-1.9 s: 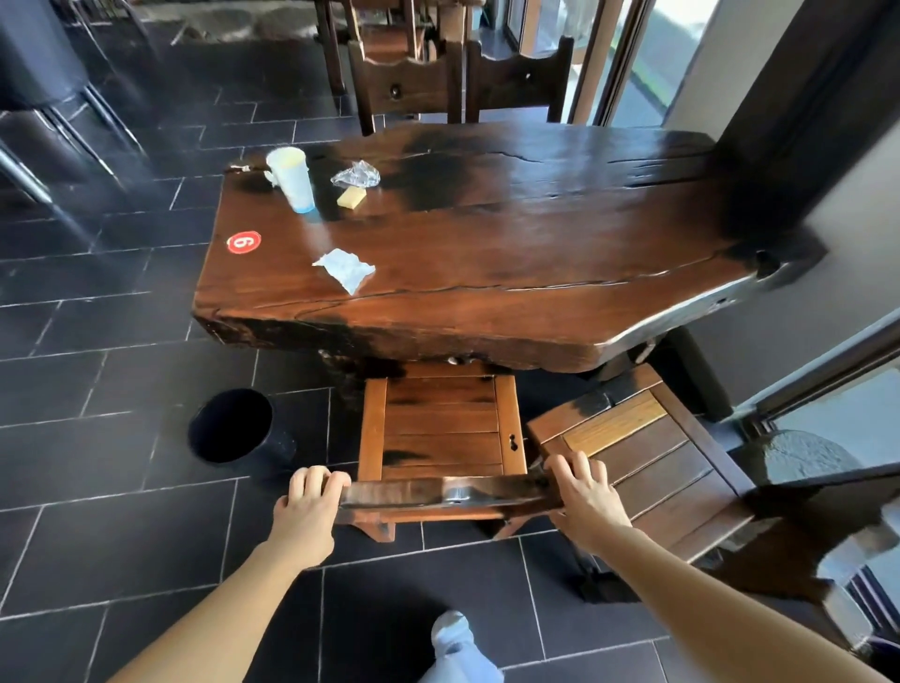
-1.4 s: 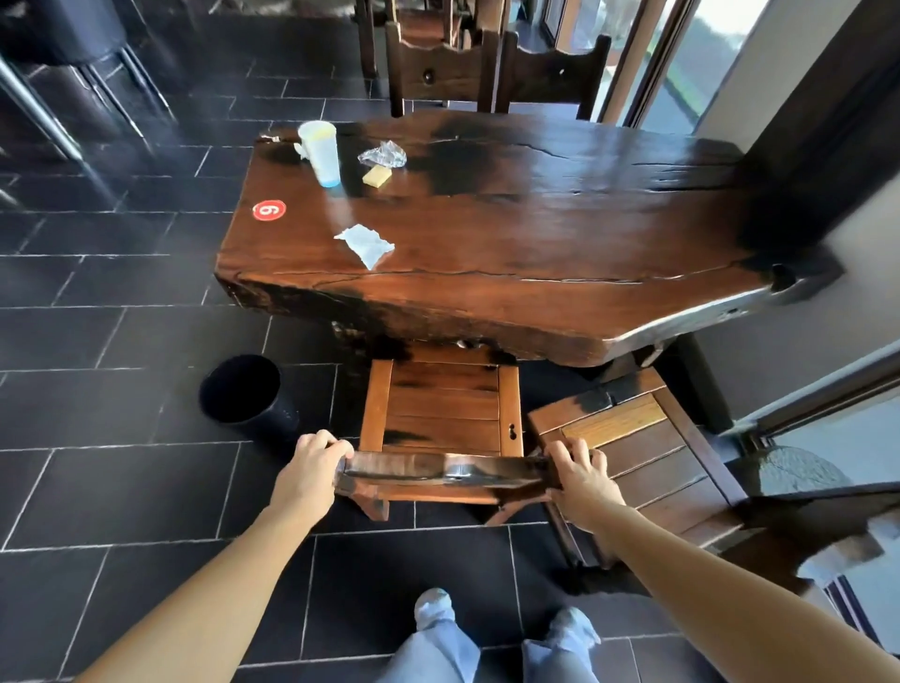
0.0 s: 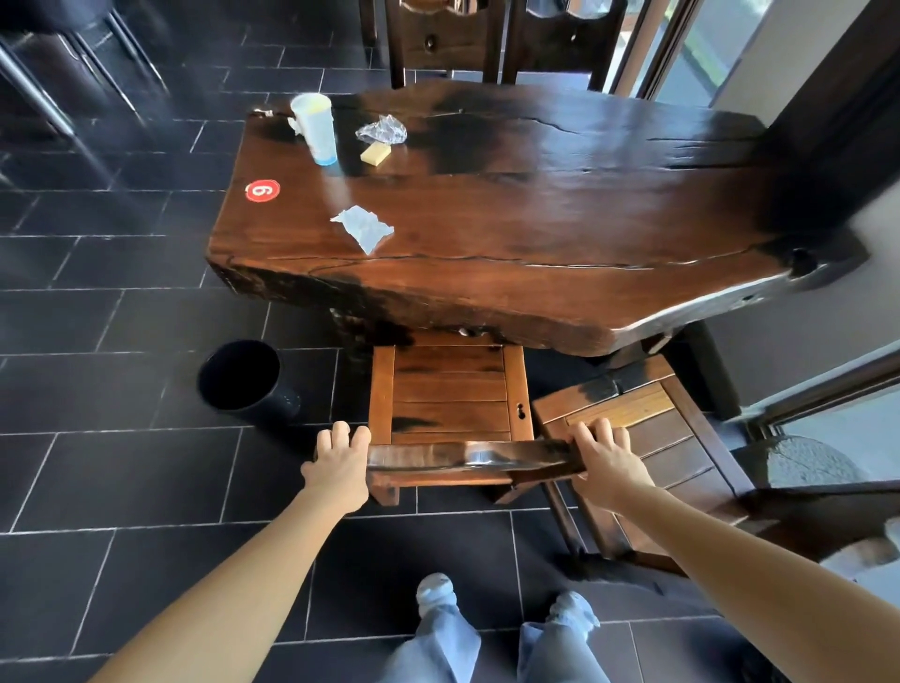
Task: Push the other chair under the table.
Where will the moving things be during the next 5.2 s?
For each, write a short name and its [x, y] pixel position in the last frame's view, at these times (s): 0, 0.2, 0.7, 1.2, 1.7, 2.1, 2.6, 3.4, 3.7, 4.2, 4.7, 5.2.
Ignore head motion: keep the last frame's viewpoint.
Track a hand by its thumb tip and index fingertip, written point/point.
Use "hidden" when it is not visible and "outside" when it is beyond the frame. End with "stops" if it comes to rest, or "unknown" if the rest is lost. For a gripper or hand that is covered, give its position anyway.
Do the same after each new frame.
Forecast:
wooden chair with a pale slat: [678, 482] [678, 482] [678, 482] [678, 482] [688, 479] [694, 481] [701, 480] [660, 427] [666, 426] [682, 426] [697, 427] [704, 403]
left hand: [355, 479]/[365, 433] [374, 479]/[370, 434] [498, 459]/[483, 403] [779, 522]/[756, 455] [829, 640]/[831, 597] [846, 667]/[856, 631] [815, 633]/[817, 623] [629, 500]/[654, 446] [637, 476]/[647, 420] [651, 475]/[662, 441] [650, 533]/[653, 474] [651, 446]/[657, 409]
right hand: [572, 471]/[568, 432] [562, 471]/[569, 433] [594, 466]/[591, 423] [839, 524]/[836, 474] outside outside outside [860, 473]/[865, 450] [859, 474]/[863, 449] [866, 479]/[858, 444] [862, 477]/[850, 443] [857, 439]/[844, 407]

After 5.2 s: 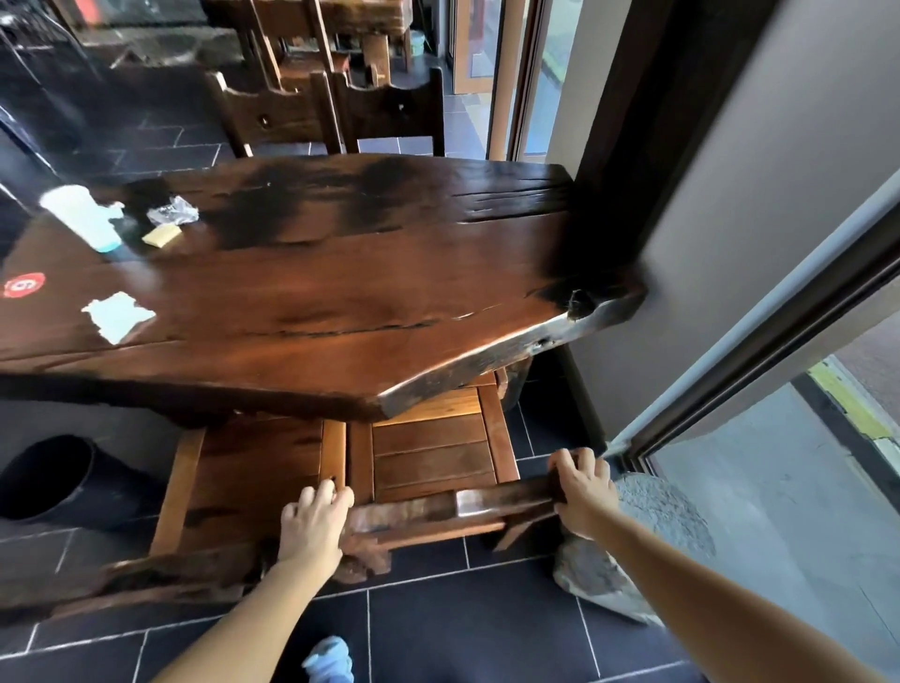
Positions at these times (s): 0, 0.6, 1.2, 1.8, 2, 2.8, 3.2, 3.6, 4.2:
wooden chair with a pale slat: [436, 472] [427, 474] [375, 475] [327, 473] [326, 474] [334, 473] [372, 470] [385, 469] [388, 472]
left hand: [341, 536]/[353, 491] [340, 535]/[349, 489] [206, 591]/[211, 529] [207, 626]/[197, 573] [232, 563]/[220, 526] [229, 559]/[247, 511] [319, 559]/[326, 501] [326, 550]/[327, 504] [327, 557]/[330, 508]
right hand: [563, 499]/[554, 463] [565, 502]/[554, 467] [308, 508]/[328, 481] [245, 588]/[236, 530] [253, 580]/[241, 530] [281, 571]/[267, 500] [413, 550]/[402, 493] [414, 526]/[402, 497] [421, 524]/[402, 500]

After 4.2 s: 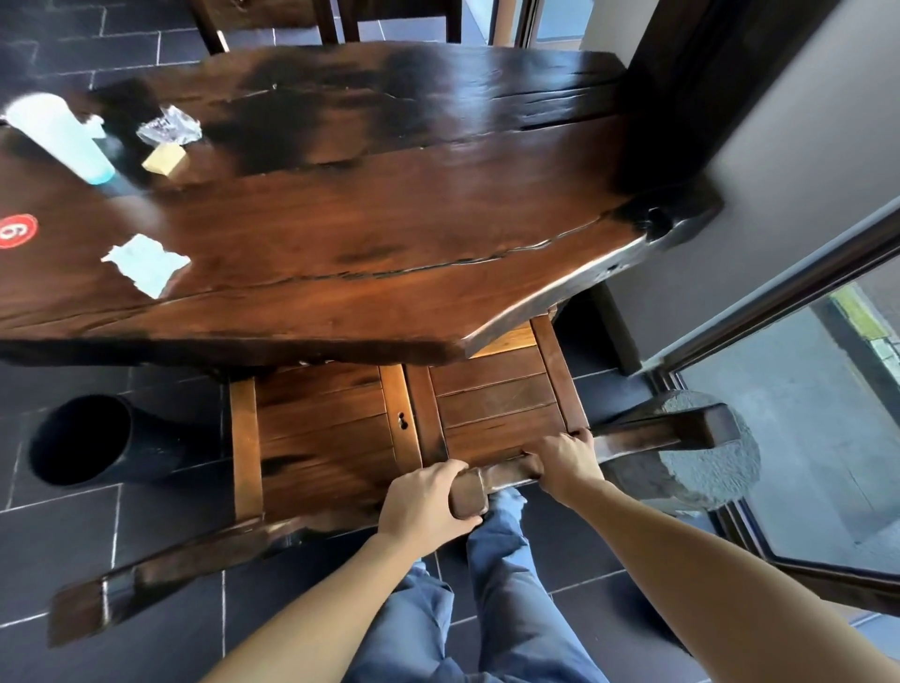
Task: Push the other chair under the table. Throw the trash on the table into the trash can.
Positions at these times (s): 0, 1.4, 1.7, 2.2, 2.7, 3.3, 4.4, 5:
left hand: [484, 512]/[469, 463] [484, 513]/[466, 475] [478, 506]/[463, 471] [473, 514]/[463, 464] [387, 482]/[379, 447] [105, 613]/[9, 574] outside outside
right hand: [551, 468]/[521, 445] [557, 461]/[536, 460] [553, 457]/[533, 454] [524, 484]/[507, 449] [451, 466]/[445, 451] [110, 588]/[73, 519] outside outside

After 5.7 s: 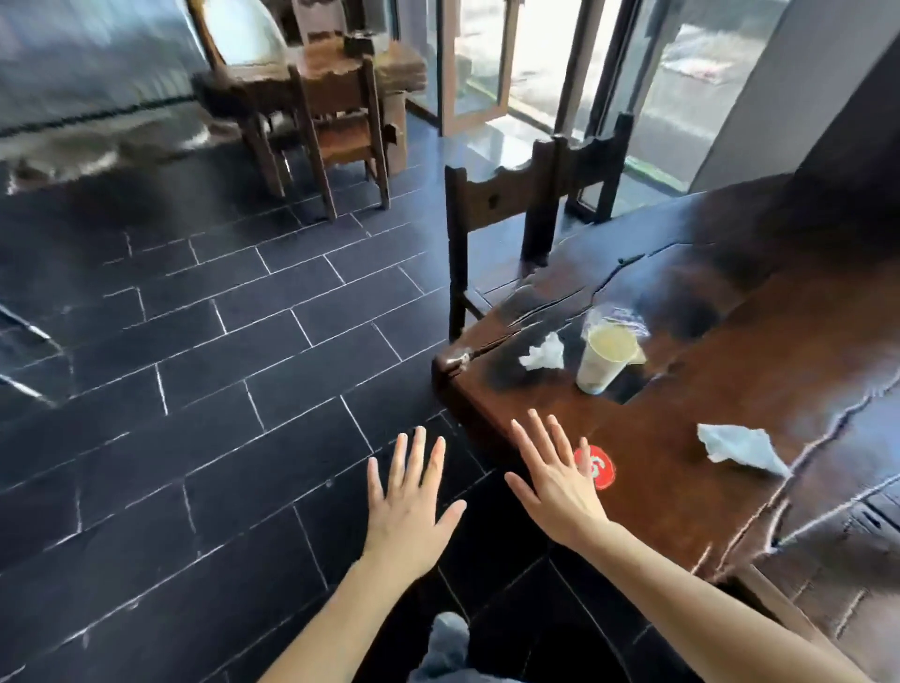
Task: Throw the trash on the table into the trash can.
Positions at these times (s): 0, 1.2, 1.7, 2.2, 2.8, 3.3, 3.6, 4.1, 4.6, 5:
crumpled white napkin: [741, 446] [741, 446] [741, 446] [702, 421] [760, 414] [689, 567] outside outside outside hidden
clear plastic wrapper: [616, 320] [616, 320] [616, 320] [622, 310] [741, 410] [664, 559] outside outside hidden hidden
left hand: [461, 497]/[434, 431] [690, 390]/[710, 359] [636, 327]/[635, 305] [613, 307]/[617, 304] [745, 409]/[746, 400] [688, 576]/[680, 567] outside outside outside outside
right hand: [509, 469]/[517, 417] [707, 425]/[742, 416] [694, 436]/[720, 426] [685, 420]/[712, 417] [783, 416]/[771, 410] [695, 575]/[701, 577] outside outside outside outside

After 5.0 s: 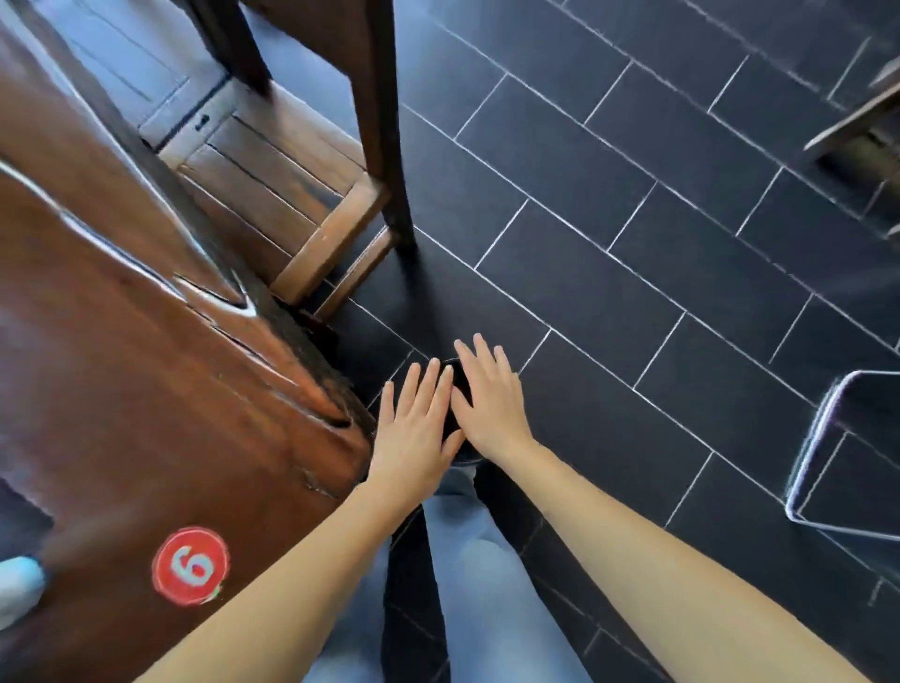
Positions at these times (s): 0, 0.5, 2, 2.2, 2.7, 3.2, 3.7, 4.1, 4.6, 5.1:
small twisted white tissue: outside outside [207, 554] [277, 487] [425, 438] [485, 430] [477, 416] [472, 385] stops
small yellow block: outside outside [161, 467] [277, 443] [441, 417] [502, 423] [487, 436] [484, 412] hidden hidden
left hand: [459, 419]/[444, 358] outside [190, 547]/[188, 531] [260, 485]/[254, 464] [417, 431]/[421, 418] [487, 426]/[475, 420] [472, 442]/[453, 433] [480, 441]/[457, 413] [272, 508]/[267, 462] outside
right hand: [452, 381]/[459, 337] [72, 491]/[50, 431] [181, 479]/[160, 453] [303, 444]/[290, 432] [427, 456]/[424, 416] [480, 425]/[488, 421] [480, 435]/[486, 442] [490, 447]/[495, 436] [351, 442]/[346, 407] [48, 619]/[19, 552]

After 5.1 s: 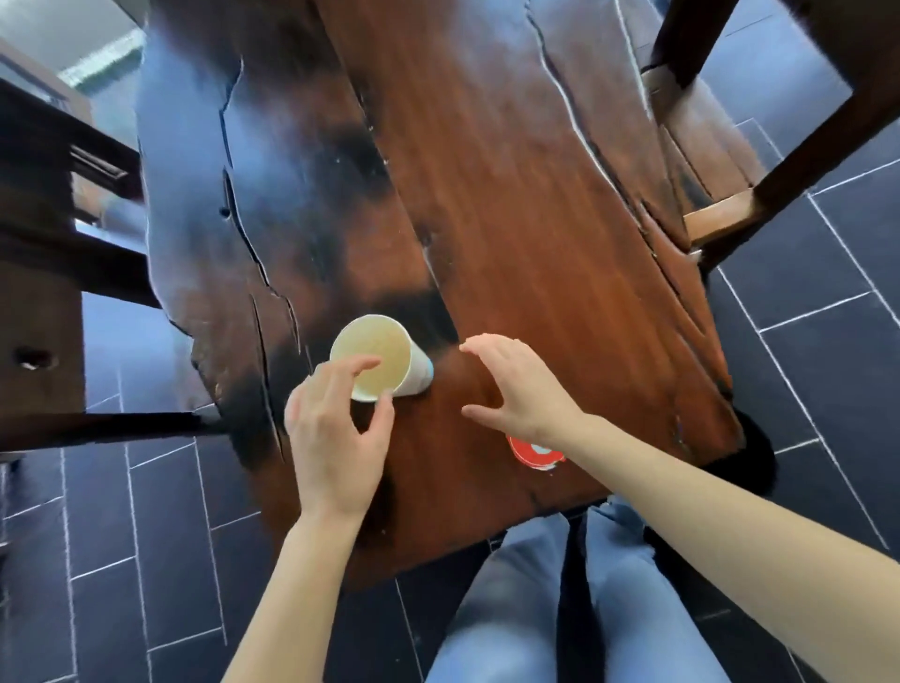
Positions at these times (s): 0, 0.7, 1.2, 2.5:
white paper cup: [382, 359] [411, 338] [832, 360] [804, 460]
left hand: [386, 394]/[376, 362] [407, 378]/[407, 368] [788, 370]/[787, 364] [804, 469]/[767, 423]
right hand: [461, 404]/[463, 346] [458, 377]/[462, 327] [824, 432]/[879, 385] [854, 518]/[838, 519]

